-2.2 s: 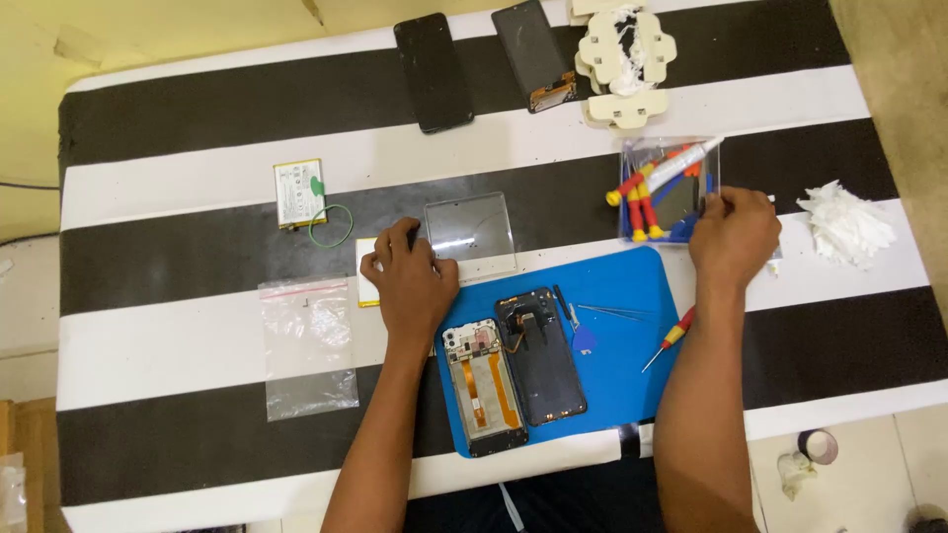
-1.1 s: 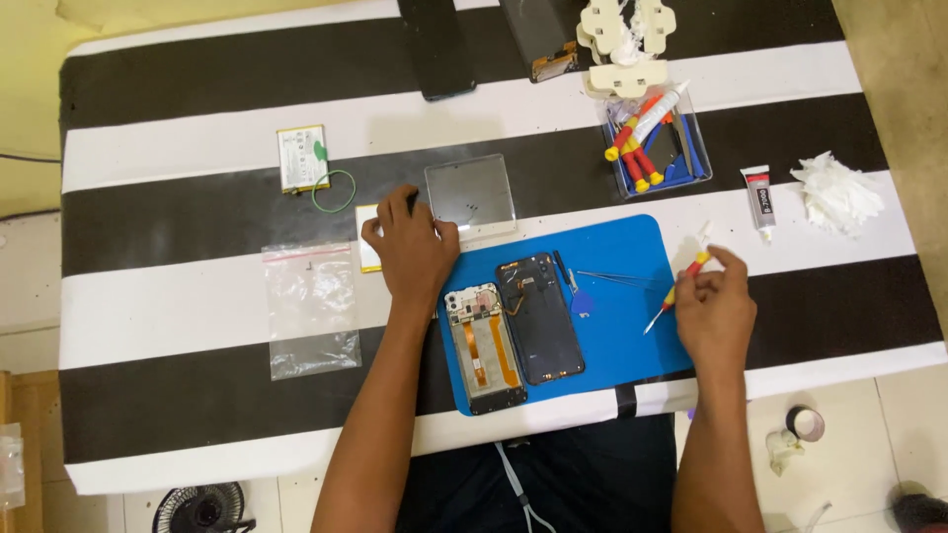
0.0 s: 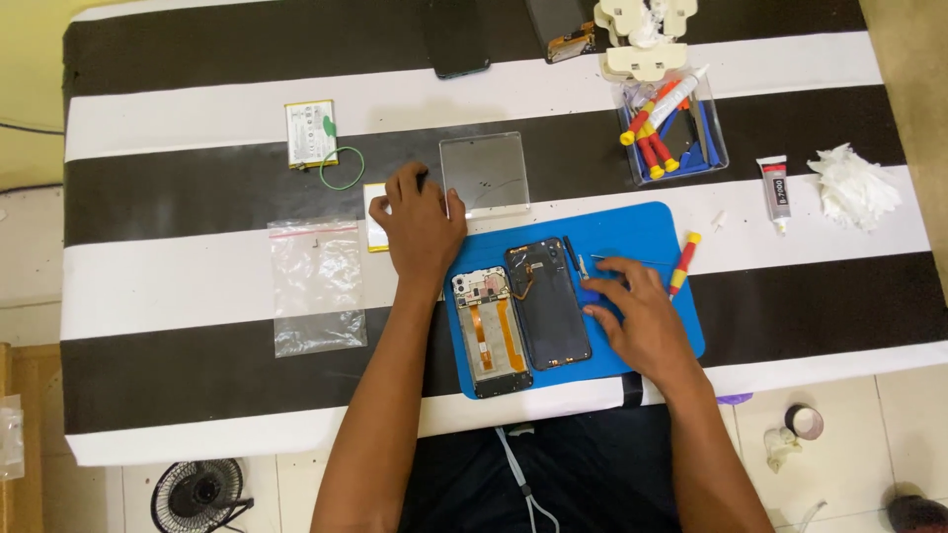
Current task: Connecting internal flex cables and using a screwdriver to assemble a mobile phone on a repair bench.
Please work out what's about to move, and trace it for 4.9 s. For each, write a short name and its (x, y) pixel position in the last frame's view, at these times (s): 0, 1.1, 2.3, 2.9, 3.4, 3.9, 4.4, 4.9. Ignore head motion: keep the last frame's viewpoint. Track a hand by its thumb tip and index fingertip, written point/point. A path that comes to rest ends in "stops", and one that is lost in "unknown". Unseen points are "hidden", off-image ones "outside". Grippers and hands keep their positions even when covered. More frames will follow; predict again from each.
small metal bracket: (582, 266) (590, 282) (481, 300) stops
blue plastic opening pick: (588, 296) hidden (619, 270) stops
left hand: (451, 191)/(442, 204) (451, 191)/(444, 206) (458, 305)/(460, 294) (460, 306)/(461, 308) (457, 304)/(461, 307) (459, 307)/(461, 311) (455, 304)/(458, 296) (432, 302)/(447, 292)
right hand: (590, 307)/(585, 287) (605, 280)/(609, 273) (504, 307)/(493, 297) (509, 302)/(501, 300) (515, 294)/(506, 286) (503, 307)/(500, 291) (511, 312)/(499, 307) (500, 304)/(494, 302)

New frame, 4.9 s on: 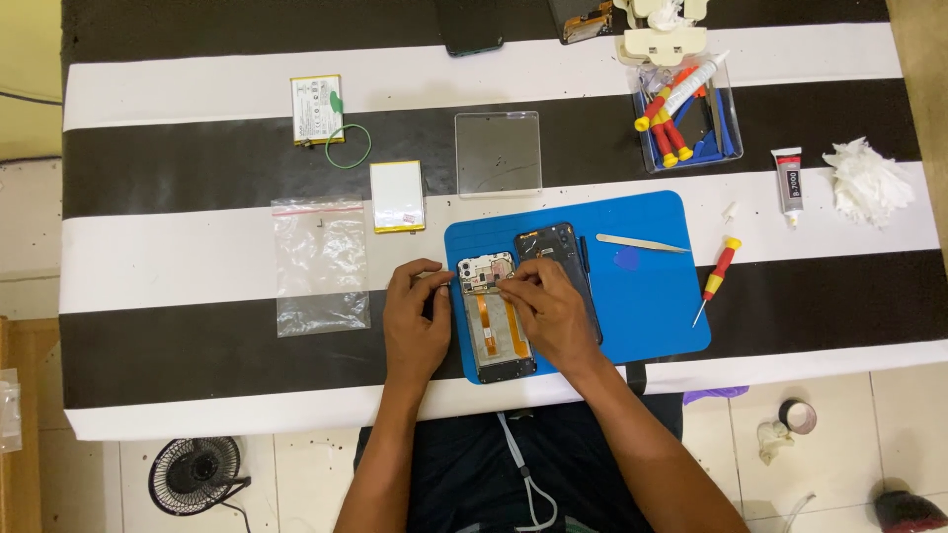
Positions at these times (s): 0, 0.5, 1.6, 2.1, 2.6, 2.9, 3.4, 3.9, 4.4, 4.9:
left hand: (438, 285)/(453, 276) (489, 334)/(492, 304) (501, 335)/(488, 294) (503, 334)/(488, 293) (506, 335)/(489, 292) (505, 333)/(490, 291) (490, 313)/(491, 287) (486, 298)/(489, 294) (477, 291)/(480, 288) (506, 331)/(495, 298)
right hand: (506, 290)/(499, 287) (506, 285)/(500, 284) (513, 281)/(510, 281) (527, 288)/(520, 285) (519, 280)/(512, 279) (514, 283)/(512, 280) (515, 284)/(515, 279) (517, 282)/(513, 278) (516, 280)/(515, 278) (516, 277)/(506, 275)

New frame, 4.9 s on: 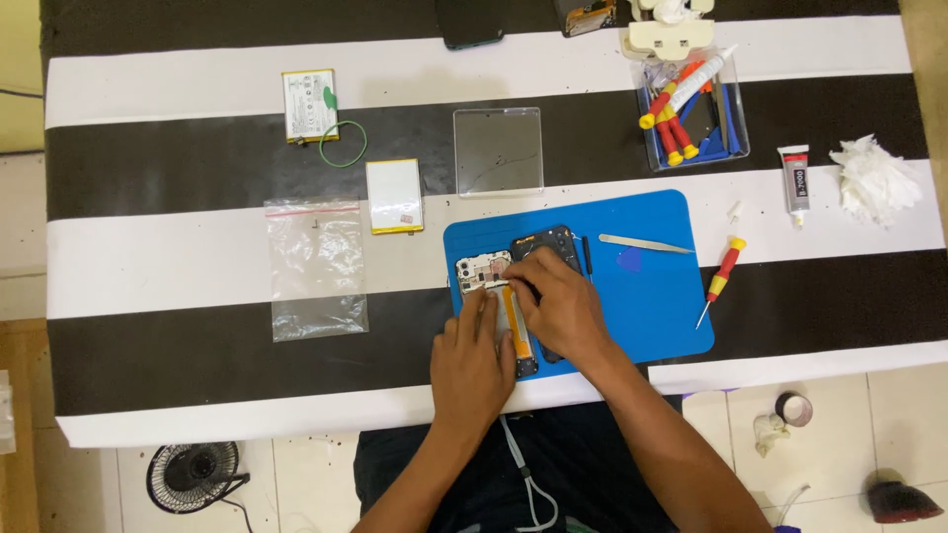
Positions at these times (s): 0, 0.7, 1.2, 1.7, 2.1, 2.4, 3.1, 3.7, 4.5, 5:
red and yellow precision screwdriver: (720, 281) (720, 281) (720, 281) (720, 281) (725, 281) (718, 268) (672, 215) (551, 158) stops
left hand: (505, 333)/(494, 299) (515, 338)/(495, 292) (510, 332)/(496, 286) stops
right hand: (515, 278)/(504, 276) (517, 288)/(500, 290) (544, 290)/(532, 280) (558, 292)/(549, 279) (713, 265)/(750, 261) (714, 258)/(740, 223) (672, 212)/(722, 173) (560, 153)/(592, 129) (560, 153)/(588, 130) (568, 156)/(599, 133)

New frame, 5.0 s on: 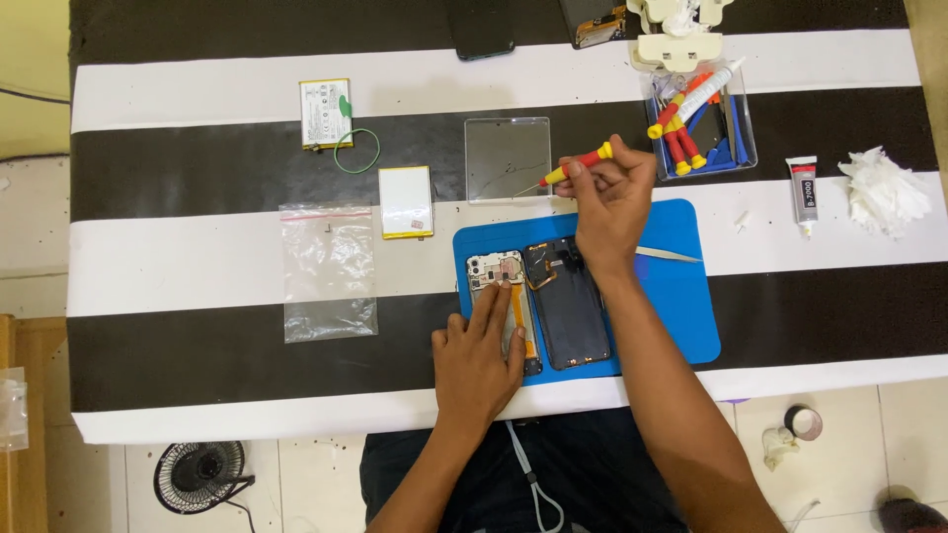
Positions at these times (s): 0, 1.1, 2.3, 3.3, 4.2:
red and yellow precision screwdriver: (564, 172) (575, 272) (567, 274) (571, 274) (571, 292)
right hand: (577, 165)/(607, 143) (591, 267)/(626, 246) (585, 271)/(620, 250) (591, 273)/(624, 256) (592, 298)/(628, 289)

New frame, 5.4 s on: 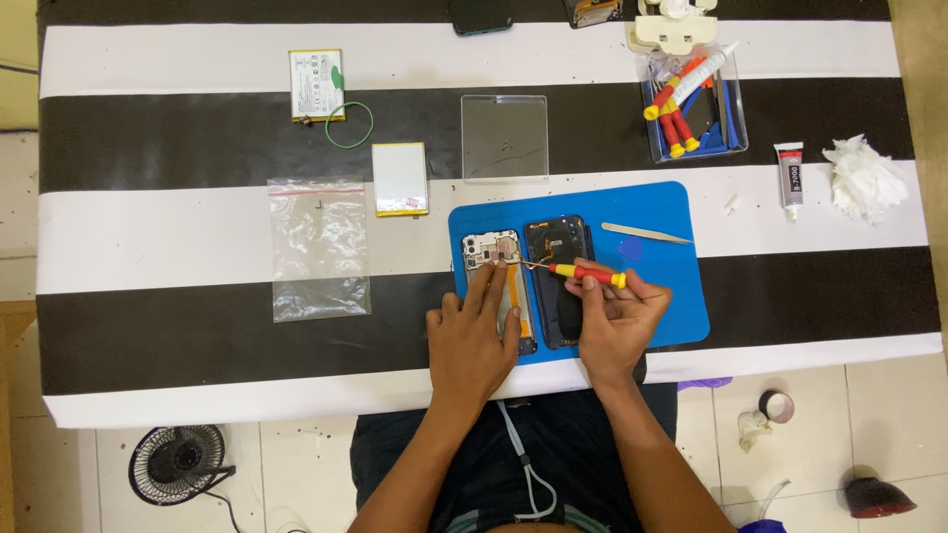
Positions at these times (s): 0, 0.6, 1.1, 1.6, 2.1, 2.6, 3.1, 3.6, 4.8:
red and yellow precision screwdriver: (572, 271) (559, 254) (536, 247) (523, 245) (537, 236) (538, 237) (529, 239) (533, 243) (523, 242)
right hand: (592, 279)/(628, 270) (564, 260)/(586, 250) (523, 249)/(531, 234) (518, 246)/(516, 241) (532, 238)/(543, 223) (534, 233)/(543, 227) (520, 244)/(529, 219) (542, 235)/(532, 230) (520, 236)/(515, 234)

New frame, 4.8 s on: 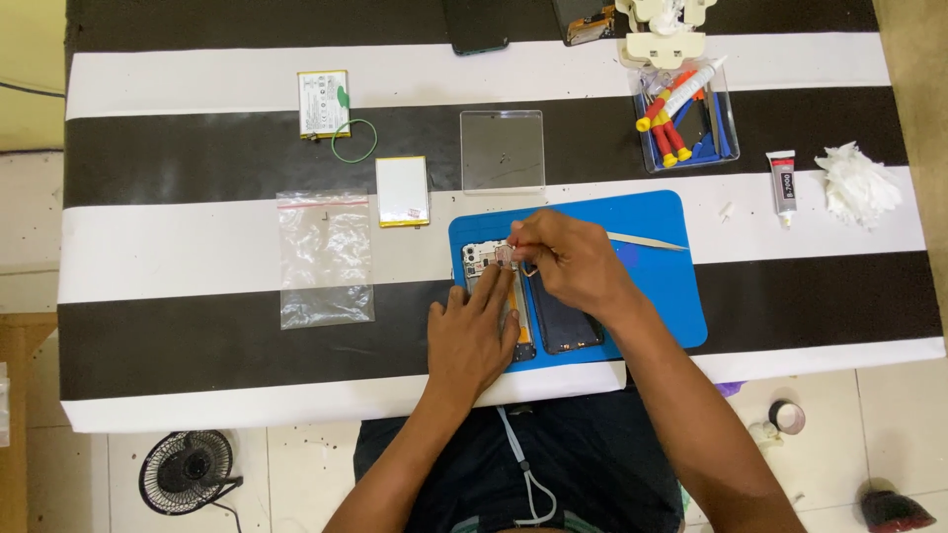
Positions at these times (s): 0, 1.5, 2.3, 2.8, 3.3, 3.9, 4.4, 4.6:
red and yellow precision screwdriver: (520, 249) (525, 247) (540, 255) (540, 249) (535, 249) (545, 252) (543, 252) (554, 246)
right hand: (517, 244)/(513, 241) (521, 246)/(525, 231) (542, 253)/(552, 236) (541, 251)/(558, 229) (537, 257)/(548, 238) (545, 267)/(575, 241) (538, 254)/(562, 242) (561, 240)/(585, 231)

